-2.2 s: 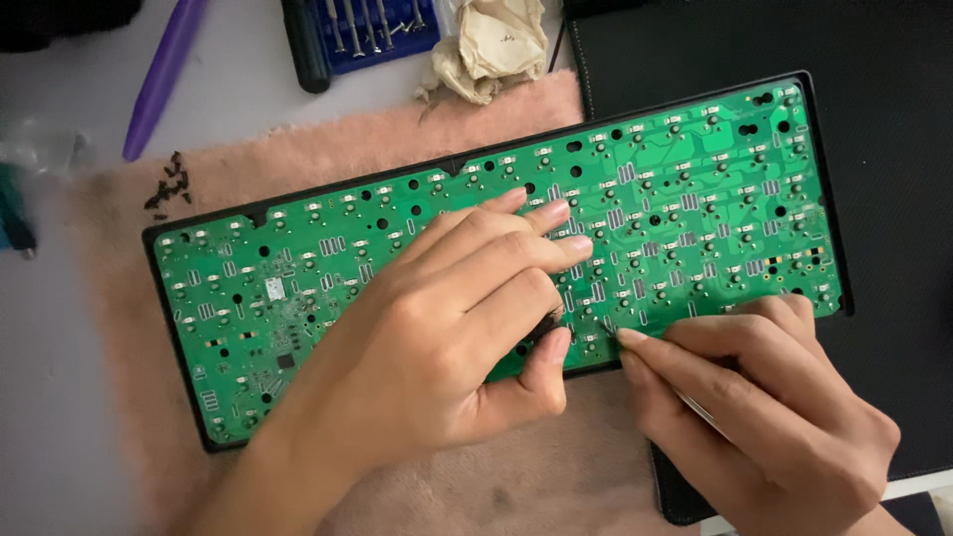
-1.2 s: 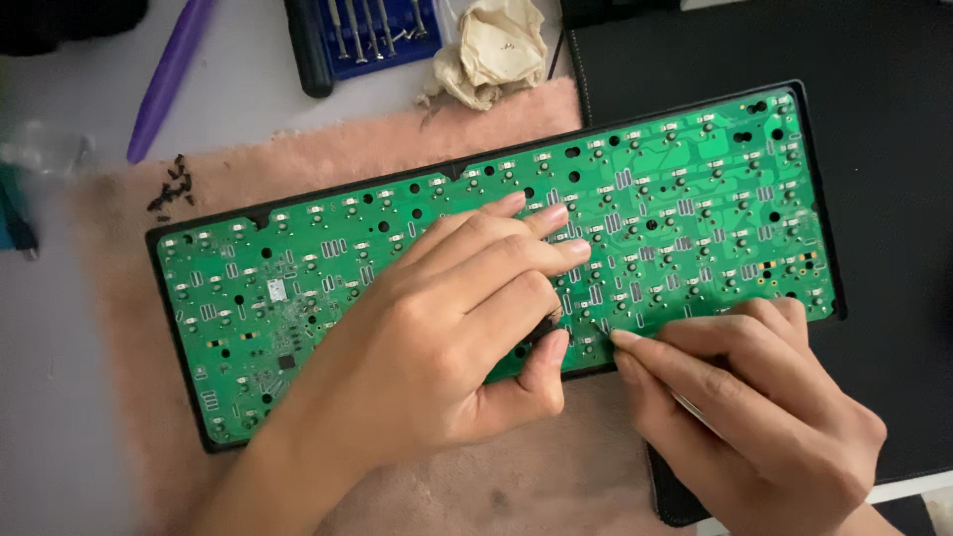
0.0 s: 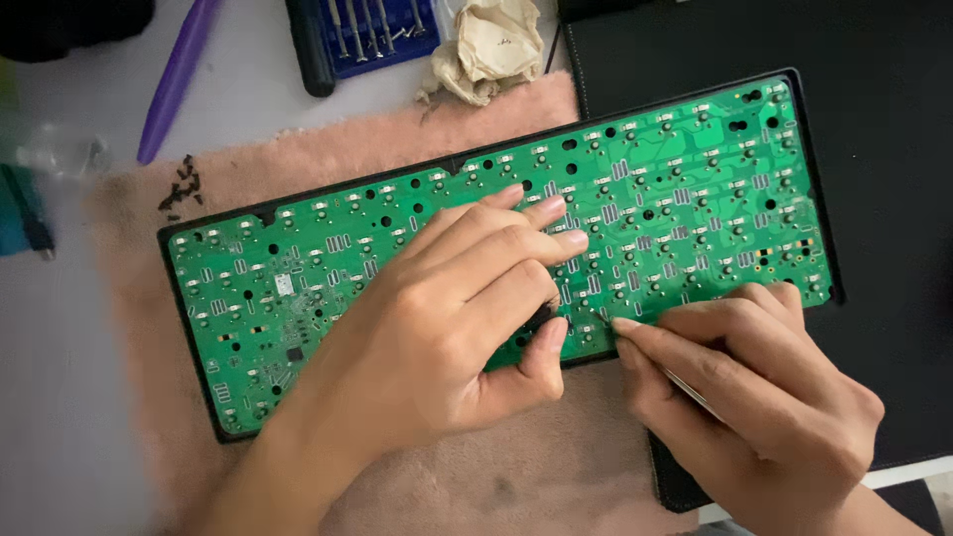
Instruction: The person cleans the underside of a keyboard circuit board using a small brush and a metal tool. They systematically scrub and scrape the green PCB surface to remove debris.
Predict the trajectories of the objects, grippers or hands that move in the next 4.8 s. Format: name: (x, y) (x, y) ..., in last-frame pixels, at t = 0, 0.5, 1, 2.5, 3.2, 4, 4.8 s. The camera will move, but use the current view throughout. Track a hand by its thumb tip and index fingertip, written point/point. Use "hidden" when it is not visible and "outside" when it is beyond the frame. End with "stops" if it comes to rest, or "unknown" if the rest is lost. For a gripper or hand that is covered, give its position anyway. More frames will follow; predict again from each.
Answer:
thin metal precision screwdriver: (675, 381) (677, 381) (716, 385) (706, 378) stops
right hand: (621, 341)/(624, 330) (619, 348)/(623, 329) (646, 329)/(656, 323) (640, 330)/(646, 317) (643, 327)/(649, 313) stops

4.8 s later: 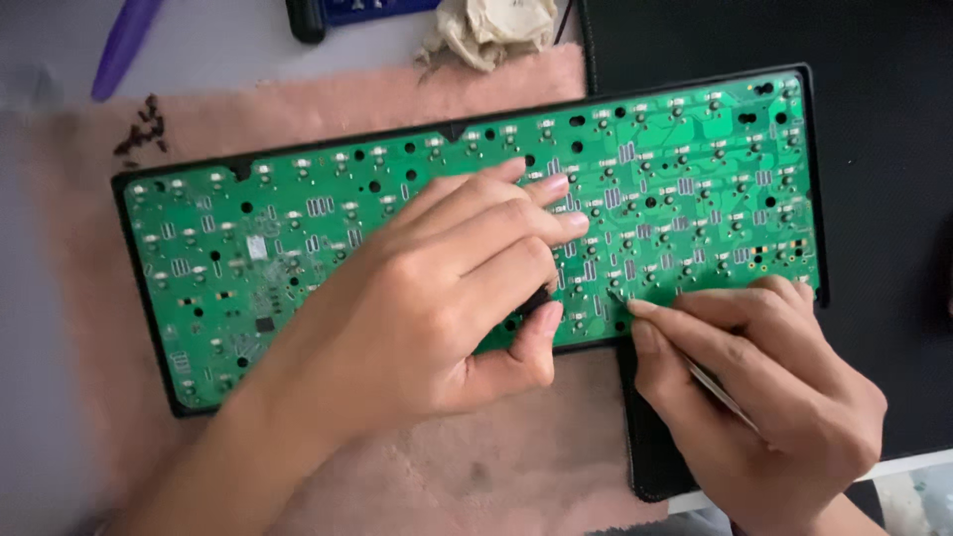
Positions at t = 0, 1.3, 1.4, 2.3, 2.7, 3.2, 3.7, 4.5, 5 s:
thin metal precision screwdriver: (697, 372) (813, 405) (816, 409) (823, 398) (764, 389) (708, 374) (700, 377) stops
small black brush: (532, 302) (579, 244) (592, 265) (576, 325) (560, 407) (544, 439) (585, 431) (585, 426) (592, 424)
left hand: (546, 298)/(550, 279) (628, 235)/(627, 212) (646, 256)/(640, 239) (665, 306)/(667, 287) (600, 391)/(585, 371) (553, 473)/(564, 424) (566, 443)/(585, 427) (570, 442)/(589, 422) (595, 459)/(596, 414)
right hand: (637, 313)/(642, 310) (731, 344)/(740, 322) (734, 343)/(742, 330) (740, 326)/(754, 320) (684, 328)/(697, 322) (644, 318)/(651, 315) (635, 317)/(641, 315) (635, 323)/(641, 313) (640, 323)/(644, 315)

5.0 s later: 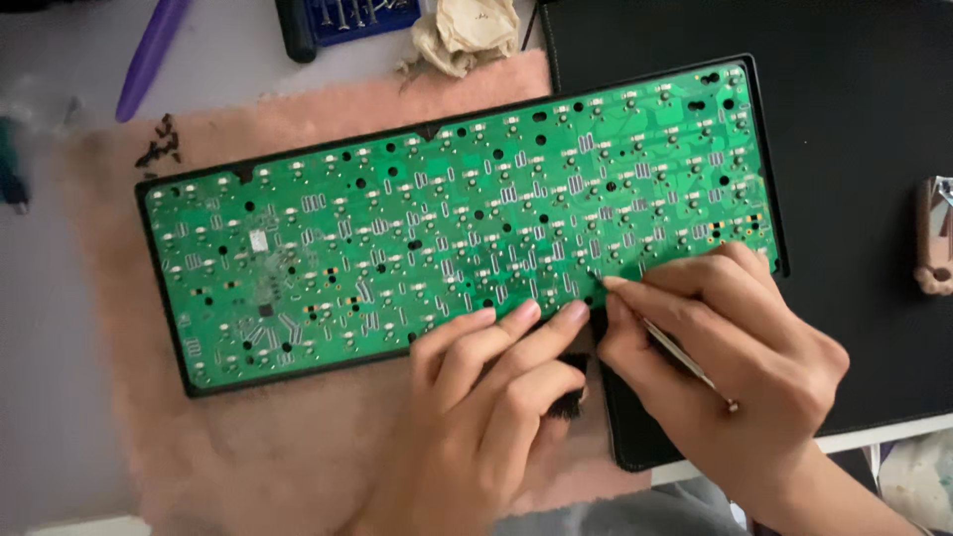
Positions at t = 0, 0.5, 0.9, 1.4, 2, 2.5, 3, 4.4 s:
left hand: (568, 415)/(574, 381) (564, 413)/(570, 383) (569, 417)/(571, 381) (558, 405)/(576, 379) (564, 415)/(572, 376) (555, 396)/(568, 371) (552, 392)/(572, 374) (581, 381)/(578, 382)

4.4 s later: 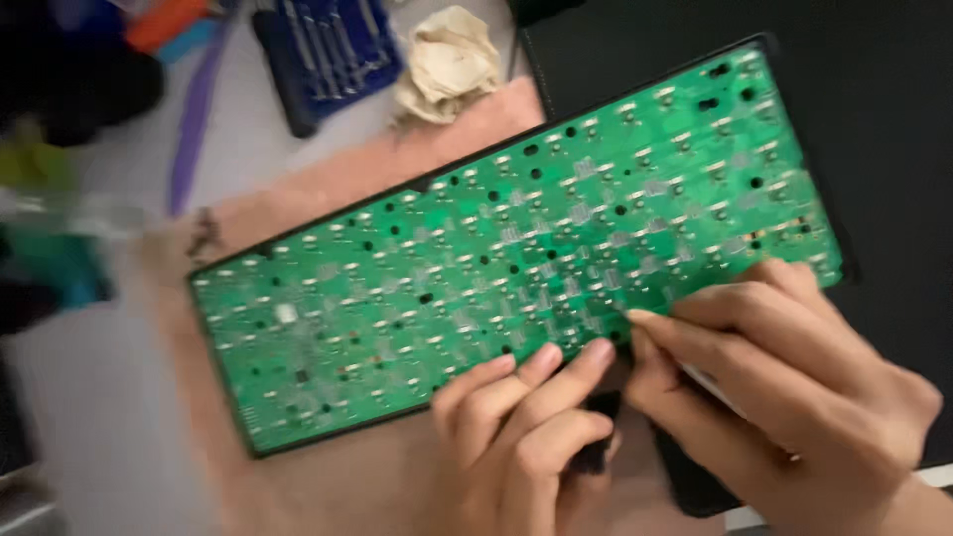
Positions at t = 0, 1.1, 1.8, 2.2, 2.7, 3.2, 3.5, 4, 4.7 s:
thin metal precision screwdriver: (706, 383) (708, 380) (701, 375) (699, 374) (703, 377) (761, 406) (777, 407) (798, 401) (837, 371)
small black brush: (594, 438) (593, 440) (590, 443) (590, 443) (591, 441) (522, 397) (557, 350) (629, 370) (614, 405)
left hand: (597, 433)/(601, 428) (599, 462)/(596, 429) (592, 473)/(598, 425) (596, 475)/(597, 424) (592, 467)/(599, 424) (560, 376)/(553, 355) (592, 332)/(583, 310) (656, 355)/(644, 333) (592, 390)/(596, 392)
right hand: (618, 343)/(641, 326) (630, 337)/(636, 325) (627, 336)/(638, 329) (628, 333)/(634, 326) (631, 329)/(632, 321) (672, 344)/(684, 336) (690, 353)/(693, 343) (702, 339)/(717, 330) (741, 309)/(756, 297)

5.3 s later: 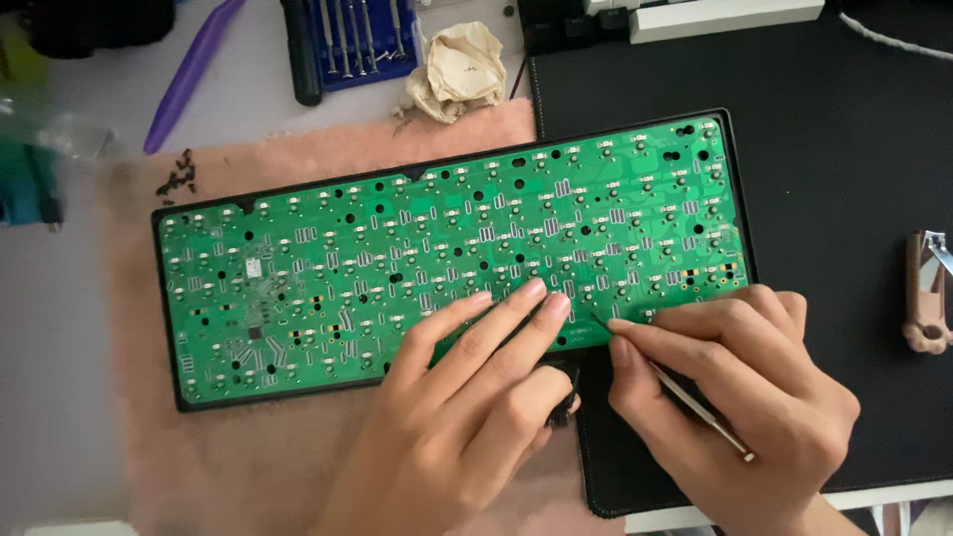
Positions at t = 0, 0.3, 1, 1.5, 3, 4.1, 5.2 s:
thin metal precision screwdriver: (672, 386) (662, 374) (656, 373) (628, 382) (631, 380) (631, 380) (625, 376)
small black brush: (563, 402) (558, 403) (539, 393) (532, 385) (525, 383) stops
left hand: (553, 389)/(551, 385) (544, 396)/(555, 388) (520, 396)/(543, 371) (518, 397)/(537, 364) (516, 386)/(531, 364) (522, 394)/(532, 370) (523, 391)/(532, 370)
right hand: (609, 327)/(617, 333) (606, 316)/(609, 324) (598, 321)/(604, 322) (570, 325)/(573, 330) (568, 329)/(576, 327) (570, 327)/(577, 331) (569, 319)/(572, 327)

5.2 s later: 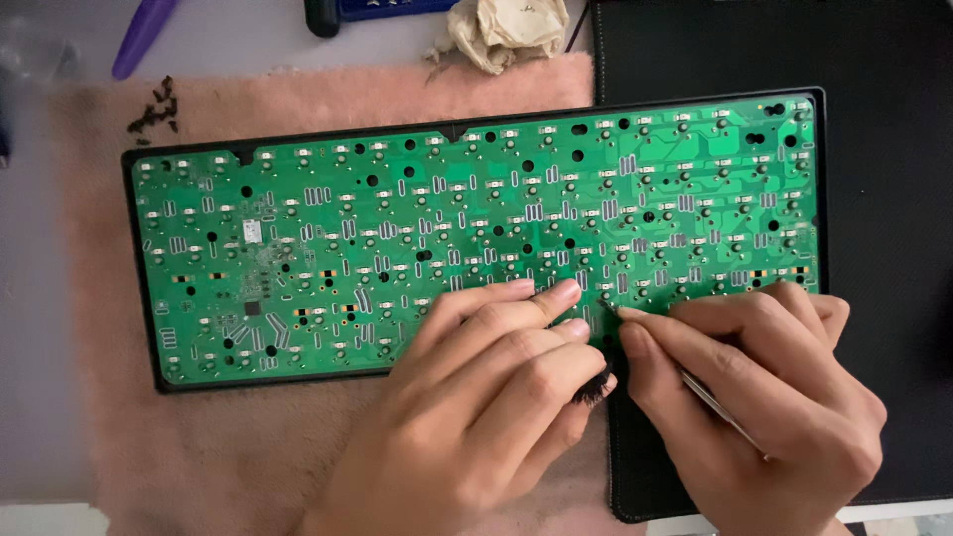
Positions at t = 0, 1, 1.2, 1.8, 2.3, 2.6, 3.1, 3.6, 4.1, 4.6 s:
thin metal precision screwdriver: (691, 383) (690, 384) (691, 384) (691, 384) (690, 381) (690, 381) (692, 381) (696, 383) (699, 384) (795, 425)
small black brush: (591, 387) (588, 387) (589, 387) (590, 385) (589, 385) (589, 385) (590, 386) (594, 382) (592, 384) (635, 334)
left hand: (596, 401)/(597, 373) (590, 395)/(595, 371) (593, 395)/(593, 370) (592, 395)/(591, 369) (594, 397)/(596, 371) (591, 400)/(597, 373) (591, 400)/(597, 373) (601, 396)/(599, 370) (611, 385)/(602, 367) (668, 324)/(655, 306)
right hand: (626, 312)/(630, 323) (628, 322)/(631, 324) (629, 319)/(636, 322) (630, 317)/(634, 327) (626, 320)/(634, 323) (625, 319)/(632, 326) (629, 319)/(631, 325) (628, 317)/(634, 324) (633, 319)/(638, 325) (721, 351)/(732, 344)

